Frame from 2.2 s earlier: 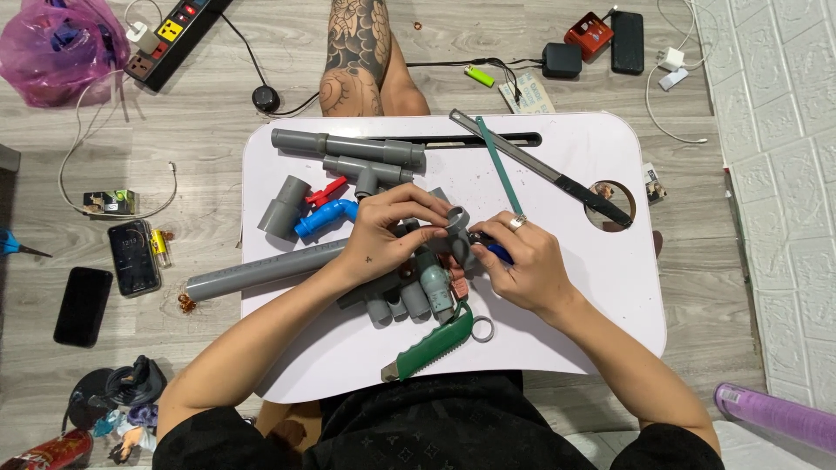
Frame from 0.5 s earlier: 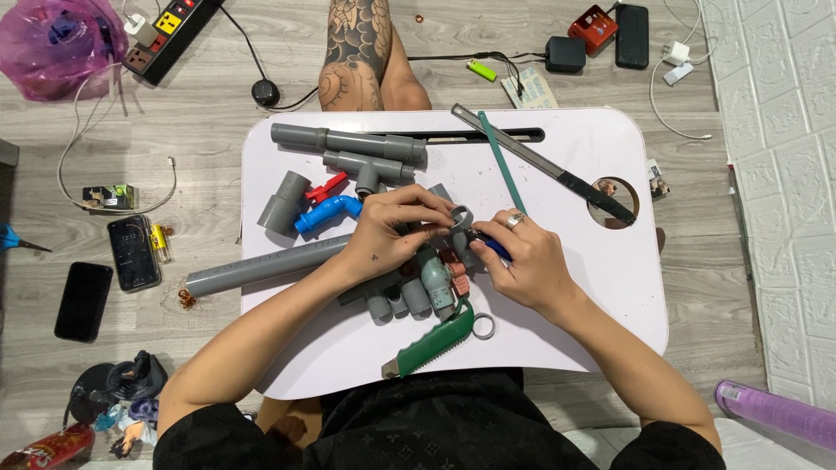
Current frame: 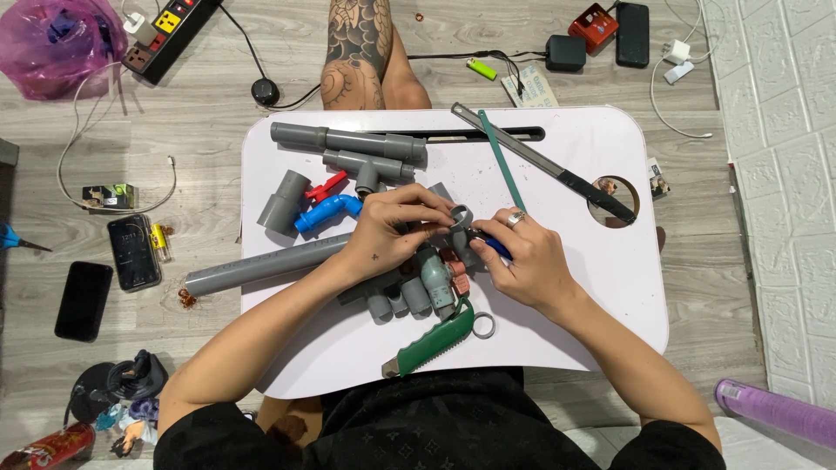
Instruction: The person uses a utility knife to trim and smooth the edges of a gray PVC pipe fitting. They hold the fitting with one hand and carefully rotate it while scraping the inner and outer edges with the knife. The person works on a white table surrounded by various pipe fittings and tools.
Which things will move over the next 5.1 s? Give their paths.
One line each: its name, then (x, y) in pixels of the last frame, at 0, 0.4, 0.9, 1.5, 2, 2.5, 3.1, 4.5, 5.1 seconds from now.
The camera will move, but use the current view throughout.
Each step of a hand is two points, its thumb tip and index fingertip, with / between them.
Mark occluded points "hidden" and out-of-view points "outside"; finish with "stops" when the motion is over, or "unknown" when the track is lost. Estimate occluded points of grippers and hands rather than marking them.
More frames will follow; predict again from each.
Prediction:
left hand: (449, 223)/(453, 225) (449, 223)/(452, 225) (450, 225)/(451, 227) (448, 227)/(450, 228) (454, 242)/(452, 185) (456, 242)/(451, 182) (454, 237)/(453, 183) (464, 254)/(466, 193) (453, 237)/(449, 174)
right hand: (472, 238)/(478, 230) (473, 238)/(477, 229) (475, 238)/(482, 239) (472, 240)/(482, 242) (467, 249)/(474, 249) (469, 245)/(476, 250) (470, 245)/(476, 242) (463, 263)/(488, 271) (465, 259)/(474, 249)

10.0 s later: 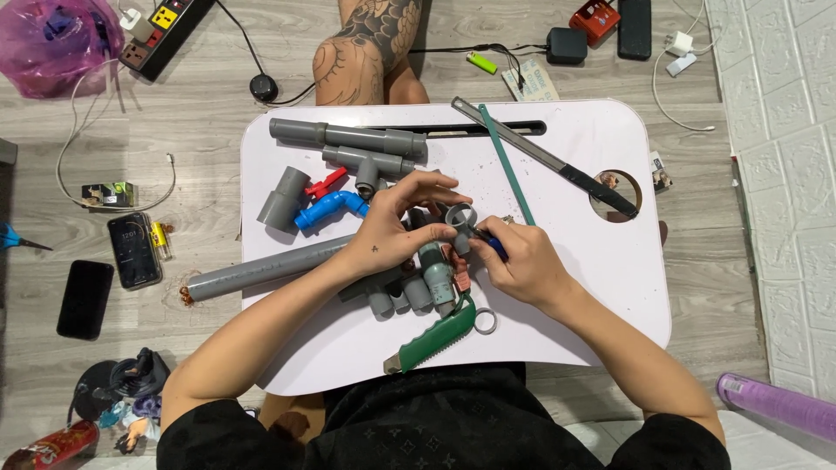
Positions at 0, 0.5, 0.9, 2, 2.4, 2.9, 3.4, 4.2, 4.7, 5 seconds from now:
left hand: (458, 231)/(458, 183) (459, 227)/(465, 212) (453, 220)/(462, 184) (458, 231)/(465, 179) (456, 231)/(466, 206) (453, 227)/(452, 223) (454, 224)/(452, 223) (457, 224)/(456, 222) (466, 224)/(459, 217) (471, 228)/(473, 199)
right hand: (469, 237)/(479, 242) (471, 238)/(478, 236) (471, 239)/(478, 233) (471, 240)/(477, 237) (470, 237)/(478, 261) (470, 241)/(479, 242) (469, 240)/(476, 240) (472, 232)/(477, 249) (479, 230)/(482, 233) (481, 230)/(483, 230)

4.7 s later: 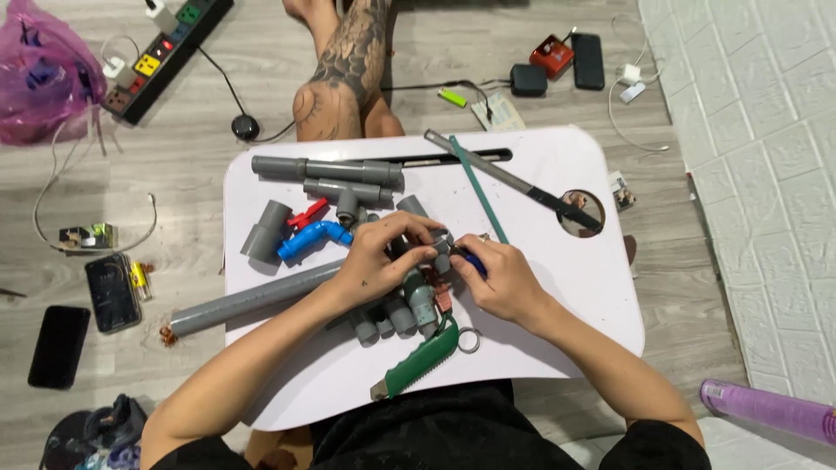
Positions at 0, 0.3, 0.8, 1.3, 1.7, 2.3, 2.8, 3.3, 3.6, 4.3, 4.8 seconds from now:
small gray PVC pipe fitting: (440, 248) (438, 252) (434, 253) (433, 251) (435, 253) (434, 256) (424, 250) (424, 243) (419, 247) (425, 251) (428, 255)
left hand: (437, 252)/(430, 246) (442, 255)/(442, 228) (443, 264)/(435, 238) (443, 264)/(432, 238) (445, 263)/(431, 238) (440, 261)/(426, 239) (428, 251)/(426, 225) (424, 248)/(426, 215) (426, 250)/(428, 223) (430, 260)/(425, 228) (436, 265)/(433, 235)
right hand: (451, 257)/(454, 259) (452, 256)/(456, 257) (453, 259)/(455, 256) (454, 257)/(458, 252) (454, 258)/(460, 252) (460, 262)/(461, 236) (467, 256)/(471, 243) (455, 264)/(459, 247) (459, 271)/(453, 251) (463, 251)/(461, 242) (461, 254)/(461, 249)

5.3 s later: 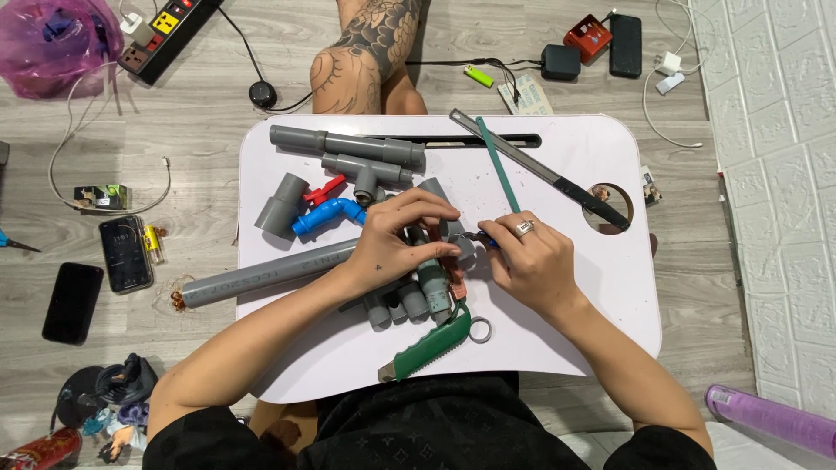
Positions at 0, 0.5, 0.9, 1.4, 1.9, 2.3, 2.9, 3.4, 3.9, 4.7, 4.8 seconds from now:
left hand: (461, 244)/(459, 214) (461, 245)/(460, 215) (461, 244)/(459, 213) (455, 236)/(454, 204) (459, 235)/(447, 197) (458, 233)/(457, 194) (456, 236)/(457, 201) (456, 235)/(455, 202) (457, 234)/(451, 205) (455, 236)/(458, 199) (454, 236)/(458, 200)
right hand: (487, 234)/(485, 226) (488, 235)/(485, 224) (488, 236)/(484, 225) (488, 238)/(488, 236) (478, 247)/(481, 256) (483, 237)/(484, 237) (487, 237)/(487, 232) (483, 241)/(487, 239) (479, 242)/(482, 250) (486, 242)/(483, 233) (486, 241)/(484, 232)

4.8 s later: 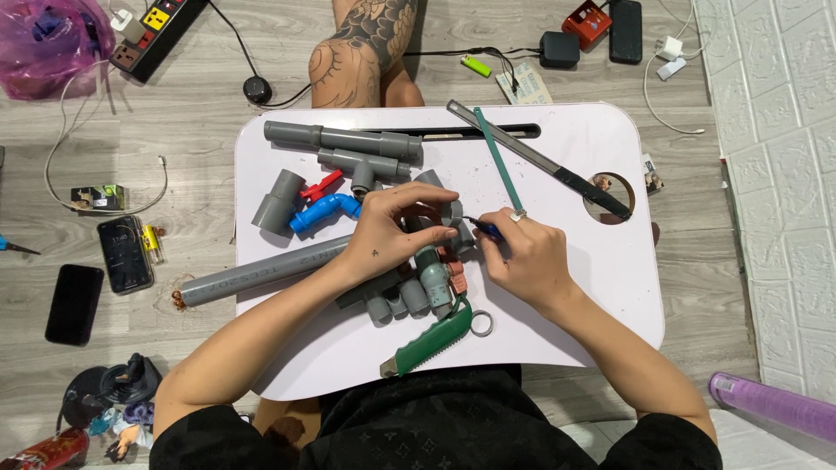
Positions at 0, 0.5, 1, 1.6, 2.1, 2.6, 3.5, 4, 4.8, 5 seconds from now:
blue-handled cutting pliers: (487, 230) (486, 231) (485, 233) (489, 235) (485, 240) (496, 235) (493, 245) stops
left hand: (453, 229)/(456, 192) (453, 230)/(459, 196) (452, 228)/(456, 196) (449, 218)/(460, 188) (444, 214)/(450, 199) (447, 219)/(447, 209) (452, 223)/(453, 219) stops
right hand: (485, 234)/(483, 225) (484, 234)/(483, 227) (483, 235)/(482, 230) (478, 238)/(480, 232) (470, 240)/(476, 216) (487, 236)/(474, 197) (485, 244)/(466, 229) stops

